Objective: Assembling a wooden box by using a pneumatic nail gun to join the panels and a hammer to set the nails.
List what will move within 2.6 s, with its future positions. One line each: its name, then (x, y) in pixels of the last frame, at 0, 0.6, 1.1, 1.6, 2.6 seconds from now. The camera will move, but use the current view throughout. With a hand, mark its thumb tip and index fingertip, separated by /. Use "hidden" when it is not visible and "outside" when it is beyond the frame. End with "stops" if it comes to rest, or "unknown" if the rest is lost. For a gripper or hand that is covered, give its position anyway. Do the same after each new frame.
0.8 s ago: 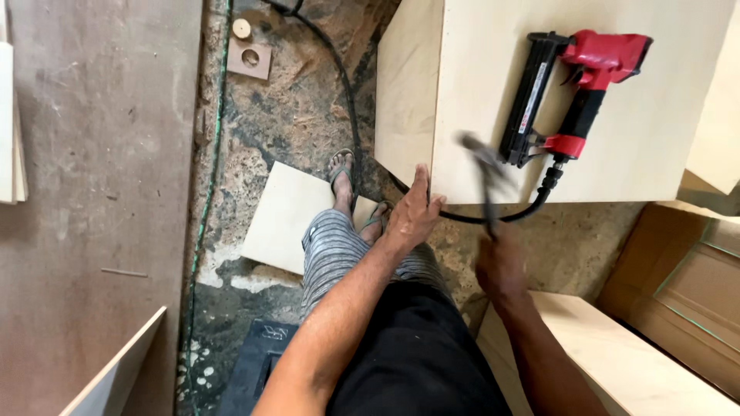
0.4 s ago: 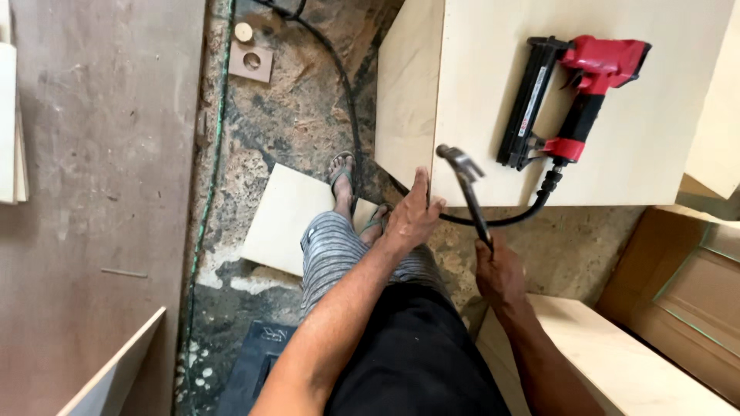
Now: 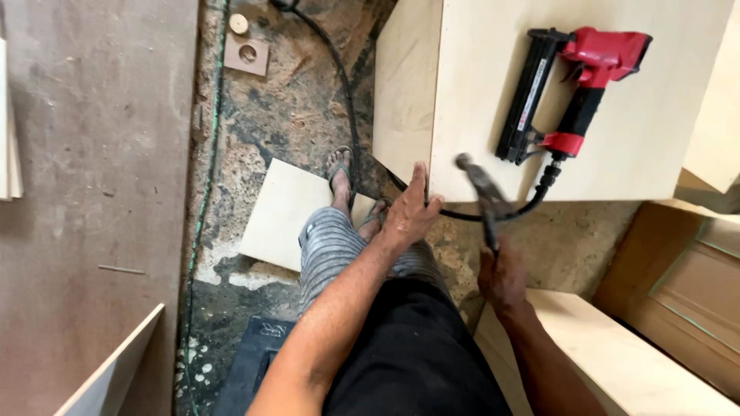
claw hammer with black handle: (486, 208) (463, 211) (465, 218) (467, 222) (464, 234)
left hand: (443, 202)/(425, 164) (440, 201)/(431, 179) (441, 205)/(420, 169) (434, 215)/(425, 183) (422, 191)/(416, 169)
right hand: (476, 246)/(487, 251) (477, 258)/(482, 260) (476, 266)/(484, 260) (477, 271)/(487, 264) (475, 274)/(480, 270)

